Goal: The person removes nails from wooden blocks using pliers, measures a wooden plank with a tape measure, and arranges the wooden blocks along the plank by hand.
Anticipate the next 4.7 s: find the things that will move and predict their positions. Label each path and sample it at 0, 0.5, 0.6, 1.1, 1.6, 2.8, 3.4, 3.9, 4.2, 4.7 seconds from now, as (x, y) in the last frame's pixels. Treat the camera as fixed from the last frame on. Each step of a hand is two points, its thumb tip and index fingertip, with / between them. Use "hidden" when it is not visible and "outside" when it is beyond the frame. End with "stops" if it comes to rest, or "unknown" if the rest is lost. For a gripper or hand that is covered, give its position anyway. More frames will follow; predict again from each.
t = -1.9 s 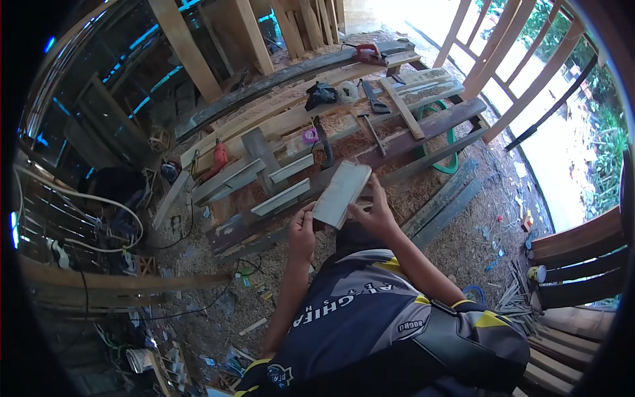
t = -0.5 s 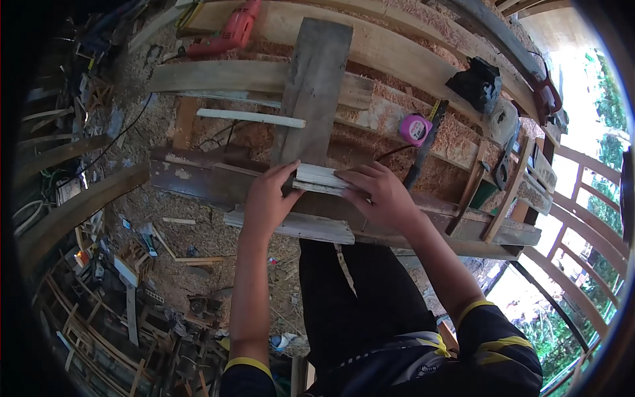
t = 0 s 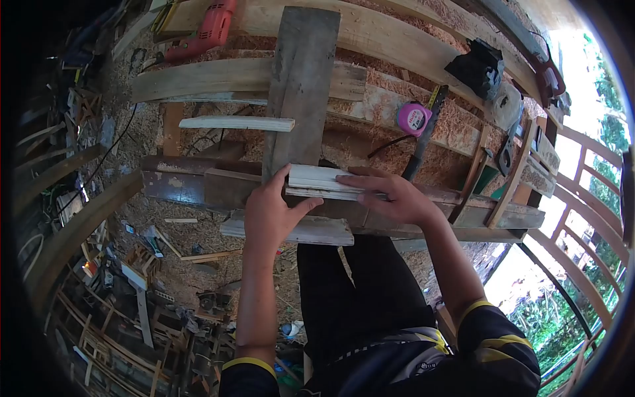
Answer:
white wooden block: (327, 180) (339, 180) (339, 181) (344, 179) (346, 180) (233, 110) (218, 105) (236, 110) (234, 112) (242, 117)
left hand: (320, 203)/(287, 167) (307, 182)/(287, 167) (305, 179)/(288, 168) (305, 178)/(288, 167) (306, 179)/(290, 167) (201, 138)/(184, 104) (181, 131)/(199, 105) (191, 122)/(199, 109) (189, 118)/(199, 108) (184, 117)/(202, 113)
right hand: (363, 199)/(341, 178) (382, 174)/(364, 167) (390, 176)/(372, 171) (390, 197)/(379, 177) (386, 202)/(382, 179) (251, 115)/(240, 103) (251, 111)/(231, 106) (301, 114)/(294, 110) (297, 126)/(289, 111) (296, 135)/(299, 122)

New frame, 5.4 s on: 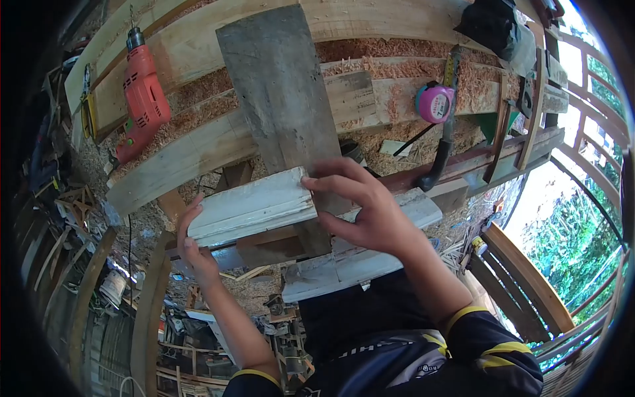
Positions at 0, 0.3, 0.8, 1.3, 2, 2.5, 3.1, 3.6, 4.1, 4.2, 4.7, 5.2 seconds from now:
white wooden block: (252, 205) (245, 208) (242, 209) (242, 208) (314, 133) (325, 130) (334, 141) (330, 144) (319, 141) (315, 137) (303, 124) (319, 117)
left hand: (184, 236)/(200, 208) (185, 239)/(199, 205) (185, 239)/(199, 207) (195, 236)/(195, 206) (254, 167)/(228, 124) (267, 165)/(248, 143) (275, 181)/(255, 134) (266, 185)/(261, 130) (260, 184)/(260, 122) (260, 179)/(260, 117) (258, 151)/(263, 124) (282, 135)/(289, 111)
right hand: (325, 213)/(307, 181) (310, 208)/(304, 183) (306, 208)/(305, 182) (307, 207)/(307, 174) (375, 147)/(390, 104) (387, 143)/(398, 91) (396, 158)/(389, 106) (370, 148)/(338, 132) (375, 154)/(341, 123) (376, 148)/(340, 117) (343, 123)/(328, 114) (366, 124)/(353, 108)

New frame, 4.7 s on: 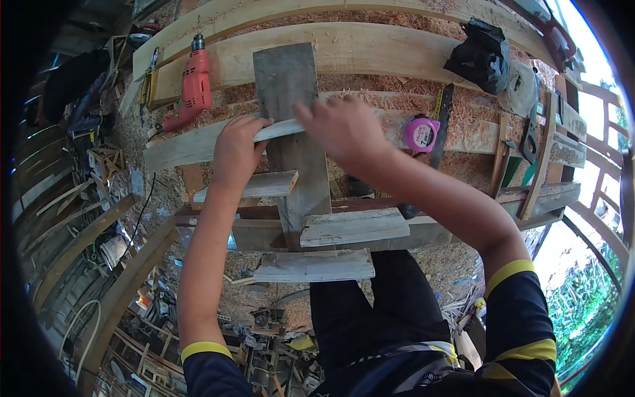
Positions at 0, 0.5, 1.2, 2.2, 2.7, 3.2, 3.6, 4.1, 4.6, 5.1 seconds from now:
white wooden block: (296, 127) (307, 123) (329, 120) (328, 137) (330, 180) (336, 213) (334, 224) (331, 224) (332, 225) (332, 211)
left hand: (263, 141)/(269, 122) (281, 134)/(288, 117) (294, 129)/(297, 115) (279, 190)/(281, 155) (284, 200)/(282, 176) (272, 194)/(284, 174) stops
right hand: (323, 130)/(313, 122) (341, 134)/(329, 118) (352, 127)/(341, 112) (353, 146)/(337, 130) (343, 191)/(327, 172) (343, 219)/(329, 206) (351, 245)/(326, 210) (320, 237)/(316, 208) (318, 239)/(315, 210) (318, 232)/(317, 200)

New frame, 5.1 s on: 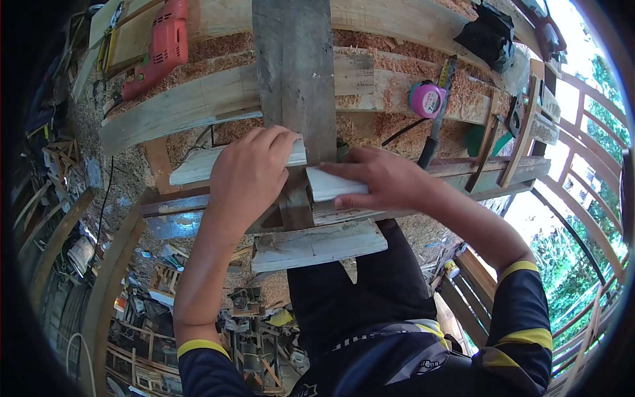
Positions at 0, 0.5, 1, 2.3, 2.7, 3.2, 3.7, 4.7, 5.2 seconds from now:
white wooden block: (355, 181) (355, 145) (338, 92) (348, 90) (265, 62) (191, 86) (189, 93) stops
pink and teal tape measure: (428, 99) (428, 99) (428, 99) (442, 95) (439, 98) (376, 81) (368, 73) stops
left hand: (276, 170)/(291, 138) (282, 173)/(291, 135) (286, 131)/(280, 75) (304, 121)/(310, 68) (243, 120)/(215, 83) (186, 149)/(152, 127) (286, 90)/(284, 61) (300, 75)/(296, 69) (301, 74)/(295, 68)
right hand: (338, 206)/(328, 168) (336, 167)/(326, 130) (329, 117)/(310, 73) (456, 112)/(452, 76) (447, 122)/(442, 84) (381, 104)/(369, 72) (370, 93)/(360, 59) (380, 90)/(373, 57) (379, 88)/(372, 57)

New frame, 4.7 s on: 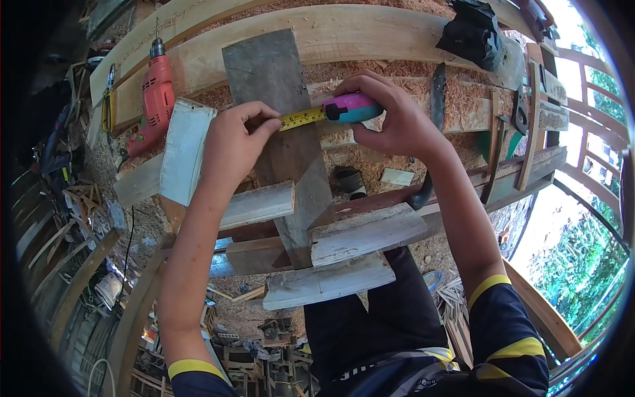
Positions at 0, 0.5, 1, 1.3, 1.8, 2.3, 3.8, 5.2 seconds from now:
white wooden block: (186, 151) (186, 151) (186, 151) (186, 151) (186, 151) (186, 151) (190, 134) (509, 367)
pink and teal tape measure: (352, 108) (352, 108) (352, 111) (352, 111) (350, 113) (351, 112) (401, 98) (404, 98)
left hand: (277, 124)/(275, 119) (278, 123)/(272, 118) (274, 124)/(268, 118) (277, 122)/(269, 118) (275, 120)/(265, 118) (274, 118)/(265, 113) (181, 135)/(172, 112) (519, 370)/(523, 366)
right hand: (357, 126)/(342, 93) (354, 124)/(340, 94) (346, 127)/(341, 97) (343, 127)/(341, 98) (347, 127)/(339, 98) (346, 127)/(337, 98) (411, 101)/(420, 91) (507, 364)/(517, 353)

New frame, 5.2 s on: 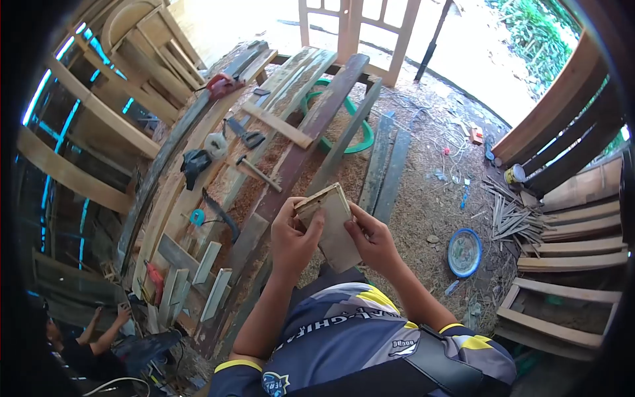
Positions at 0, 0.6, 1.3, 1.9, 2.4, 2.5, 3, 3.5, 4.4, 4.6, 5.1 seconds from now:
white wooden block: (330, 226) (424, 213) (415, 240) (316, 256) (208, 263) (218, 257) (237, 222) (242, 213) stops
wooden-handled hammer: (258, 173) (258, 173) (258, 173) (258, 173) (258, 173) (258, 173) (258, 173) (256, 170) (260, 191) (270, 217) (269, 212)
left hand: (320, 211)/(315, 204) (415, 214)/(412, 189) (406, 241)/(409, 213) (318, 251)/(315, 226) (193, 241)/(198, 235) (203, 242)/(209, 239) (238, 229)/(235, 223) (241, 219)/(237, 216) (238, 217)/(227, 213) stops
right hand: (345, 226)/(345, 204) (419, 204)/(429, 185) (414, 231)/(423, 225) (338, 234)/(342, 228) (227, 245)/(230, 242) (229, 239)/(232, 239) (264, 210)/(269, 206) (267, 182)/(266, 174) (262, 205)/(268, 217) (277, 224)/(288, 230) (276, 221)/(284, 225)

